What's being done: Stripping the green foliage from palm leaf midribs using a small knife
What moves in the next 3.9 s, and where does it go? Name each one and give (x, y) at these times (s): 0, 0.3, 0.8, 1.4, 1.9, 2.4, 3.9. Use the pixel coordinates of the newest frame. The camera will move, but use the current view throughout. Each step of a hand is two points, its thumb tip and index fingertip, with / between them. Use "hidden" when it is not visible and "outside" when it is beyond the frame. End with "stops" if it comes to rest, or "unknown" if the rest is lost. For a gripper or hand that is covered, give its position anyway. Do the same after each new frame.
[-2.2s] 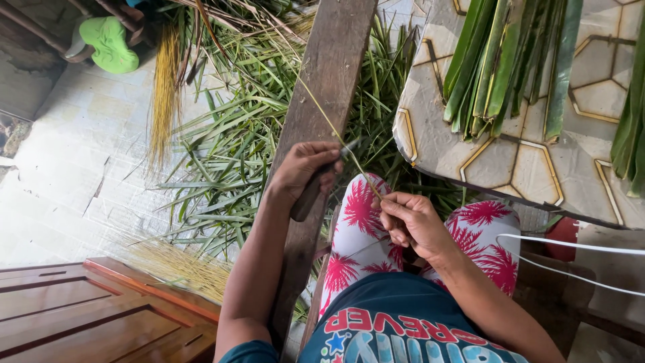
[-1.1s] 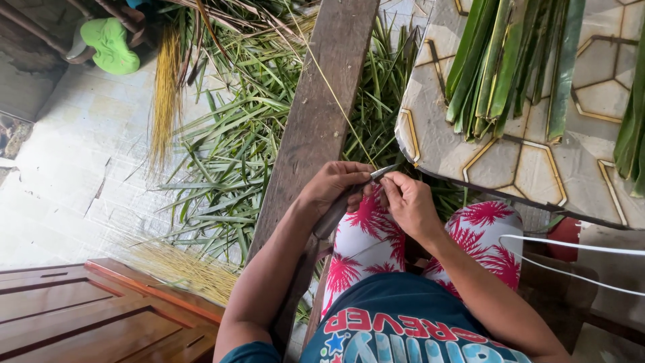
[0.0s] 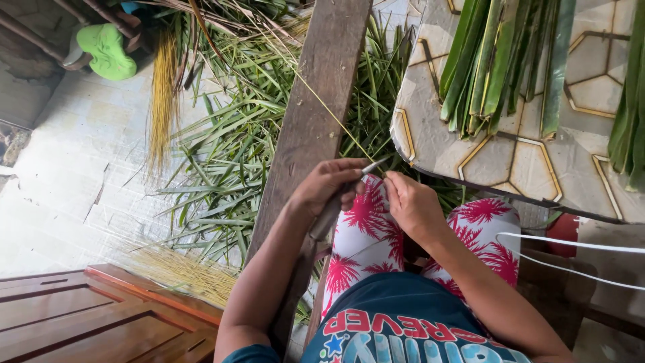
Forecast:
small knife with dark handle: (343, 196) (340, 193) (283, 156) (338, 192) (325, 179) (345, 183) hidden
thin yellow palm midrib: (328, 109) (323, 105) (319, 134) (321, 105) (320, 99) (320, 75) (527, 116)
left hand: (356, 171)/(364, 162) (353, 167)/(360, 159) (282, 130)/(286, 120) (352, 168)/(359, 162) (337, 151)/(335, 160) (358, 164)/(357, 161) (429, 142)/(439, 129)
right hand: (385, 180)/(384, 174) (384, 187)/(384, 178) (389, 207)/(386, 199) (385, 185)/(375, 192) (388, 199)/(378, 199) (386, 212)/(377, 200) (624, 105)/(628, 87)

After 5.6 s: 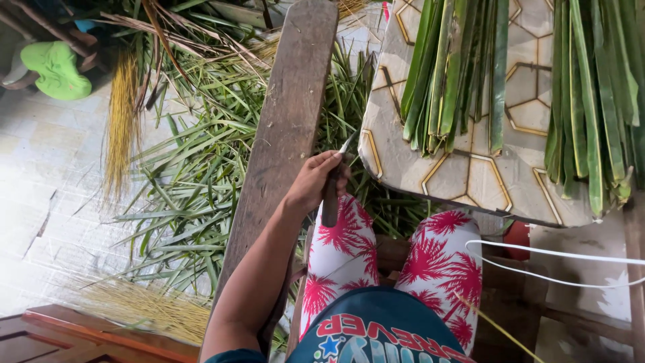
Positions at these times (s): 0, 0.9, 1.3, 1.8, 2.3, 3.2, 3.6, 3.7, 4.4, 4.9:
small knife with dark handle: (334, 179) (311, 168) (324, 173) (315, 173) (305, 172) (304, 176) (296, 172) (298, 175) (297, 173) (291, 169)
thin yellow palm midrib: (499, 328) (353, 204) (364, 203) (356, 174) (355, 180) (370, 205) (377, 200) (372, 192) (354, 188) (372, 202)
left hand: (341, 155)/(347, 158) (315, 138)/(317, 147) (335, 146)/(341, 148) (326, 150)/(334, 139) (321, 151)/(326, 145) (320, 152)/(321, 144) (307, 145)/(311, 133) (311, 150)/(316, 135) (310, 147)/(317, 139) (300, 140)/(307, 130)
right hand: (551, 347)/(537, 335) (382, 250)/(375, 253) (362, 194)/(352, 196) (361, 183)/(354, 182) (363, 194)/(355, 191) (383, 223)/(375, 219) (386, 219)/(380, 213) (379, 207)/(373, 202) (358, 198)/(353, 194) (380, 217)/(374, 211)

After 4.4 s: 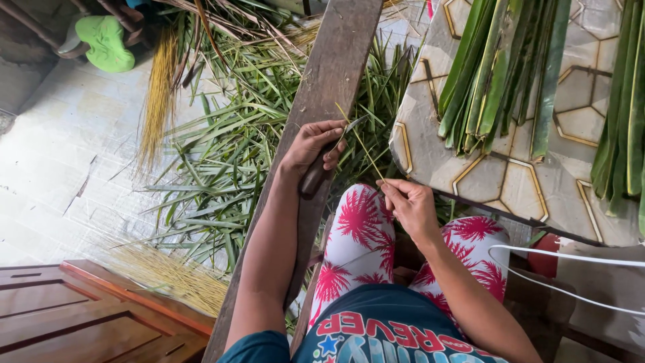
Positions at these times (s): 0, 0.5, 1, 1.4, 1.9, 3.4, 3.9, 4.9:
small knife with dark handle: (324, 156) (319, 151) (322, 154) (317, 154) (323, 155) (293, 134) (272, 161) (156, 307)
thin yellow palm midrib: (380, 176) (397, 192) (375, 161) (381, 184) (377, 165) (404, 193) (364, 178) hidden
left hand: (341, 131)/(348, 125) (332, 124)/(339, 115) (337, 129)/(344, 119) (326, 122)/(333, 113) (337, 130)/(345, 119) (352, 128)/(346, 122) (324, 160)/(324, 162) (162, 279)/(166, 280)
right hand: (383, 187)/(378, 182) (403, 208)/(397, 201) (378, 171)/(373, 165) (387, 198)/(382, 192) (375, 167)/(368, 165) (413, 213)/(408, 208) (389, 207)/(383, 205) (277, 253)/(264, 215)

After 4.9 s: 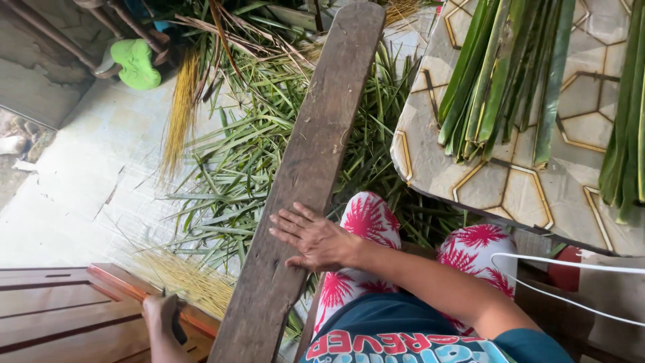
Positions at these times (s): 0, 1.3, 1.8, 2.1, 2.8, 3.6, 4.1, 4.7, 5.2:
small knife with dark handle: (171, 315) hidden hidden hidden (188, 295) (186, 299) (191, 297) (195, 226) (349, 173)
right hand: (284, 265)/(271, 228) (340, 88)/(365, 67) (298, 140)/(304, 106) (290, 166)/(295, 130) (338, 260)/(325, 269) (386, 182)/(380, 176) (345, 237)/(340, 233) (410, 293)/(406, 273) outside

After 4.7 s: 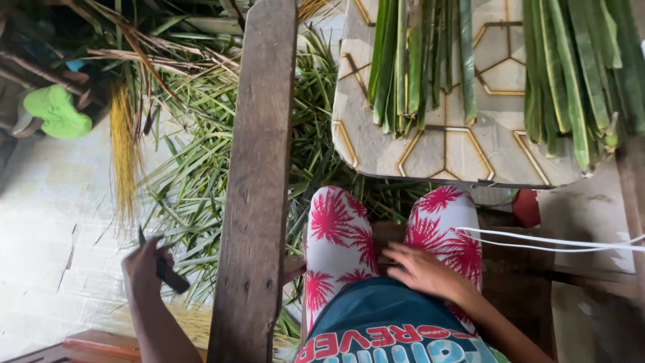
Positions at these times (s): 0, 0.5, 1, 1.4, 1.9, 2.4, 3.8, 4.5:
small knife with dark handle: (159, 265) (300, 170) (313, 174) (317, 171) (317, 170) (315, 172) (314, 174) (315, 181)
long green palm leaf: hidden hidden hidden hidden (570, 46) (570, 42) (497, 17) (356, 142)
left hand: (161, 235)/(166, 242) (299, 136)/(311, 134) (316, 140)/(331, 145) (322, 142)/(330, 149) (326, 145)/(332, 152) (326, 146)/(330, 153) (325, 144)/(332, 152) (329, 151)/(334, 158)
right hand: (391, 269)/(384, 251) outside/(607, 292) (625, 153)/(620, 145) (588, 148)/(592, 142) (536, 123)/(557, 120) (553, 124)/(551, 128) (531, 148)/(518, 141) (460, 173)/(483, 192)

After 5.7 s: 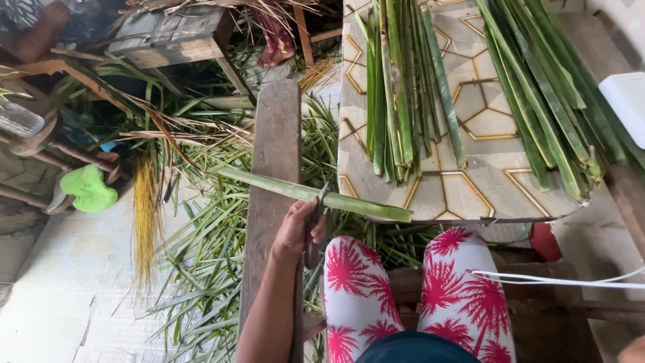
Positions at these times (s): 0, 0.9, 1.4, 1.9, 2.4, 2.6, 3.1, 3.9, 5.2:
small knife with dark handle: (313, 224) (310, 220) (307, 218) (312, 218) (317, 216) (316, 217) (309, 202) (296, 188) (295, 183)
long green palm leaf: (314, 196) (306, 193) (309, 190) (309, 190) (319, 188) (315, 184) (291, 134) (287, 129) (287, 136)
left hand: (315, 199)/(315, 210) (308, 197)/(303, 217) (306, 194)/(301, 212) (309, 193)/(319, 205) (319, 189)/(319, 204) (323, 192)/(322, 201) (308, 174)/(312, 173) (292, 158)/(299, 158) (294, 159)/(299, 158)

